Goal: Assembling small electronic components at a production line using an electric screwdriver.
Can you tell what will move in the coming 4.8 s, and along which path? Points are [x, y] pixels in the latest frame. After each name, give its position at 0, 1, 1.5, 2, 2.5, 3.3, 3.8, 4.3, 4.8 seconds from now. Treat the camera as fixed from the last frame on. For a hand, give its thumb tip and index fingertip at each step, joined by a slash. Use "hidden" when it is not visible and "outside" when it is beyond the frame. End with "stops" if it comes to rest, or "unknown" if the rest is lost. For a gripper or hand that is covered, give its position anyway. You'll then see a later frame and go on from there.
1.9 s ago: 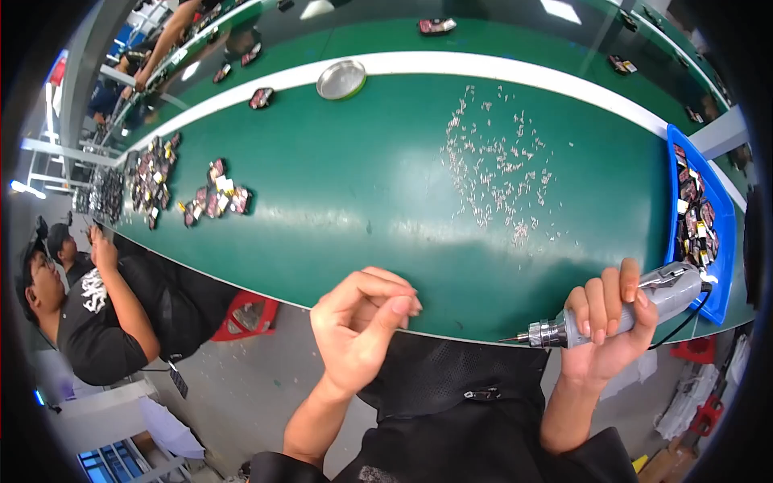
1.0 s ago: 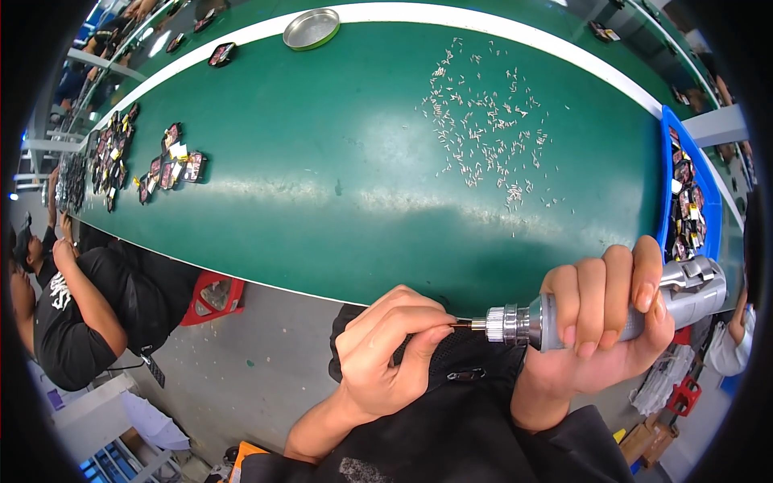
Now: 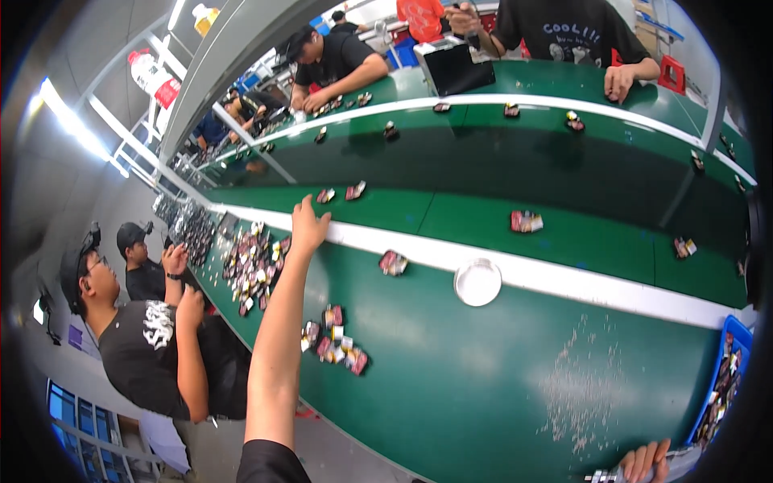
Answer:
grey electric screwdriver: [646, 470] [648, 456] outside outside outside outside outside outside outside
small black and pink component: [325, 196] [467, 186] hidden hidden hidden hidden hidden hidden hidden
small black and pink component: [355, 191] [355, 191] [355, 191] [355, 191] [459, 204] [508, 473] outside stops
left hand: [326, 216]/[309, 194] [434, 199]/[454, 171] unknown
right hand: [664, 458]/[660, 458] [647, 450]/[639, 455] outside outside outside outside outside outside outside

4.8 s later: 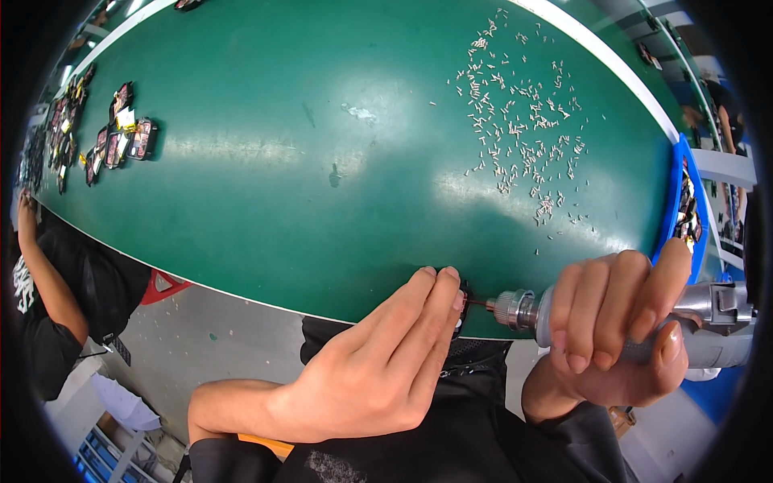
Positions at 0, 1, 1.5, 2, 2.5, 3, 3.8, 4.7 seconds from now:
grey electric screwdriver: [628, 319] [659, 330] [622, 310] [624, 307] [618, 315] [643, 355] [642, 357] [628, 301]
small black and pink component: [461, 308] [161, 139] stops
left hand: [421, 327]/[441, 297] [185, 211]/[159, 141] [395, 117]/[416, 102] [397, 113]/[418, 88] [384, 174]/[389, 177] [465, 355]/[466, 350] [483, 347]/[475, 343] outside
right hand: [682, 327]/[655, 313] [653, 339]/[644, 328] [623, 306]/[612, 304] [625, 300]/[613, 300] [622, 305]/[611, 307] [684, 351]/[670, 342] [683, 356]/[672, 348] [628, 289]/[613, 288]

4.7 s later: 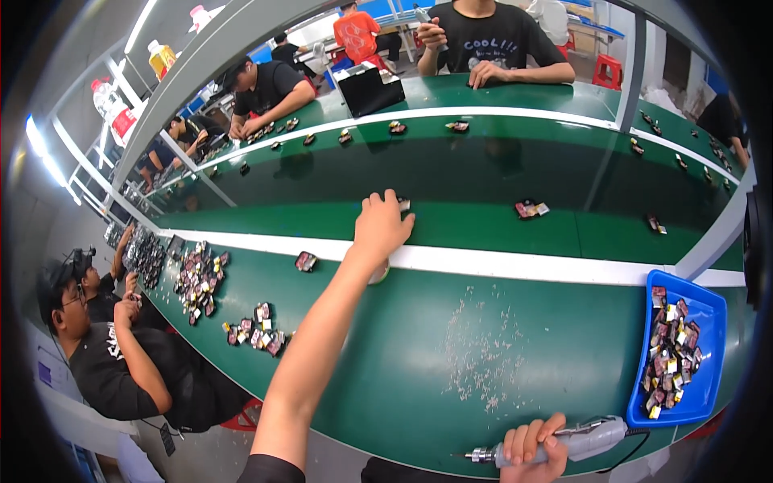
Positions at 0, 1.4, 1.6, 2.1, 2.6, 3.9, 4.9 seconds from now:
grey electric screwdriver: [558, 444] outside outside [519, 464] [499, 443] [570, 445] [569, 450]
small black and pink component: [402, 204] [434, 443] [440, 449] [440, 453] [441, 451] [316, 346] [316, 346]
left hand: [408, 217]/[392, 199] [418, 450]/[428, 434] [426, 467]/[435, 449] [420, 468]/[431, 451] [423, 468]/[433, 451] [414, 356]/[422, 340] [401, 339]/[398, 340]
right hand: [555, 437]/[545, 438] outside/[452, 482] outside/[452, 478] [541, 464]/[530, 463] [511, 440]/[513, 441] [574, 438]/[563, 439] [568, 444]/[557, 445]

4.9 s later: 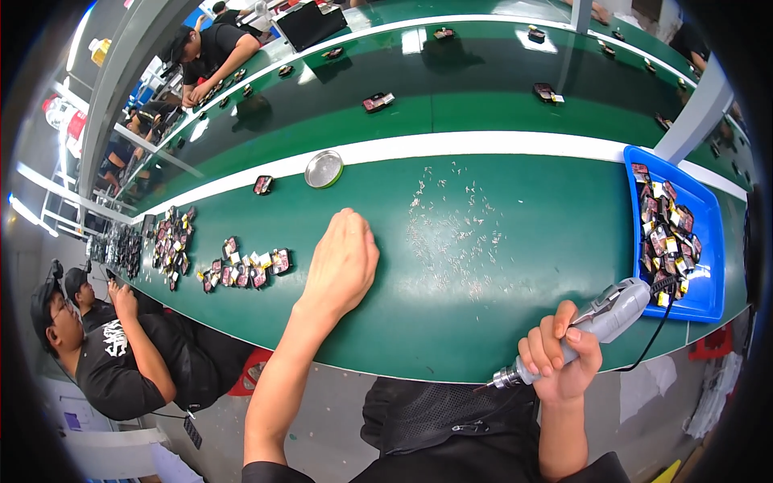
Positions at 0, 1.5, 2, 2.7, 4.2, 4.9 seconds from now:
grey electric screwdriver: [577, 338] [538, 352] [562, 328] [563, 333] [500, 381] [483, 330]
small black and pink component: [378, 103] [378, 103] [378, 103] [325, 110] [424, 357] [425, 357]
left hand: [367, 234]/[363, 235] [442, 378]/[437, 379] [357, 187]/[356, 171] [325, 125]/[323, 111] [417, 385]/[421, 356] [411, 378]/[419, 358]
right hand: [575, 331]/[563, 333] [572, 336]/[570, 332] [574, 312]/[565, 314] [556, 328]/[542, 329] [502, 400]/[488, 391] [495, 318]/[496, 325]

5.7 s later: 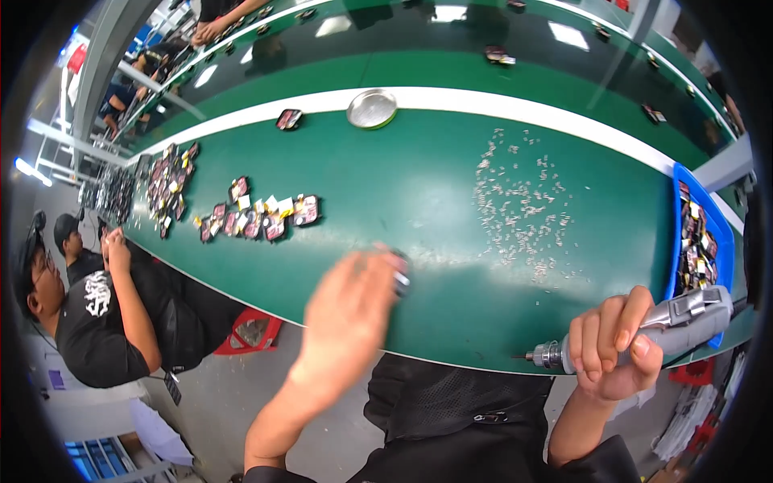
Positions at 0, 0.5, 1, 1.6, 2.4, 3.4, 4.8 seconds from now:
grey electric screwdriver: [638, 334] [624, 335] [630, 333] [626, 344] [615, 365] [616, 338] [617, 324]
small black and pink component: [399, 273] [313, 229] stops
small black and pink component: [499, 56] [499, 56] [499, 56] [499, 56] hidden hidden [387, 38]
left hand: [381, 297]/[392, 258] [454, 209]/[463, 191] [450, 181]/[445, 177] [436, 258]/[438, 253] [472, 367]/[481, 377] [497, 354]/[491, 359] [380, 61]/[382, 44]
right hand: [640, 341]/[625, 337] [621, 333]/[612, 334] [620, 337]/[610, 339] [621, 337]/[611, 343] [658, 358]/[647, 352] [654, 320]/[644, 321] [616, 316]/[601, 318]

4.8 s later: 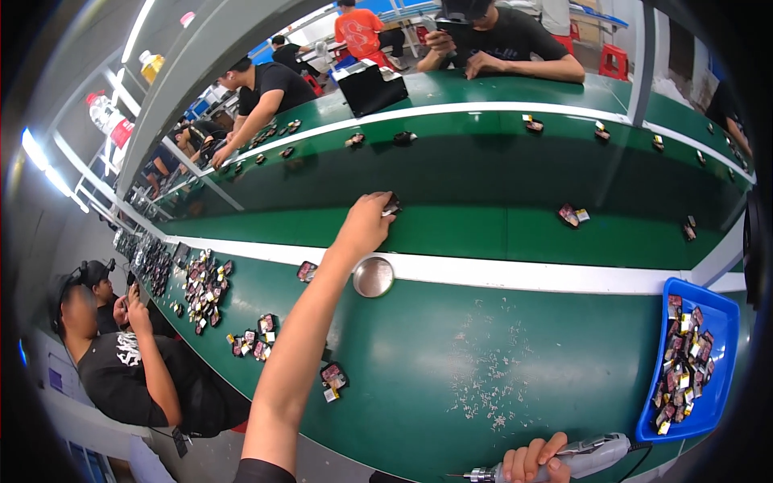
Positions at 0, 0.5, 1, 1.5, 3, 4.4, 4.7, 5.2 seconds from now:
grey electric screwdriver: [558, 465] [573, 453] outside outside [514, 475] hidden hidden hidden
small black and pink component: [391, 205] [423, 306] [440, 459] [447, 463] [461, 471] [346, 370] stops
left hand: [391, 214]/[393, 195] [409, 335]/[418, 302] [419, 460]/[433, 441] [425, 470]/[434, 458] outside/[439, 463] [488, 380]/[484, 361] [522, 386]/[515, 370] [522, 370]/[512, 360]
right hand: [557, 460]/[546, 459] [565, 456]/[556, 458] outside outside [522, 478]/[523, 475] [577, 452]/[570, 453] [574, 459]/[564, 459] [573, 462]/[565, 460]

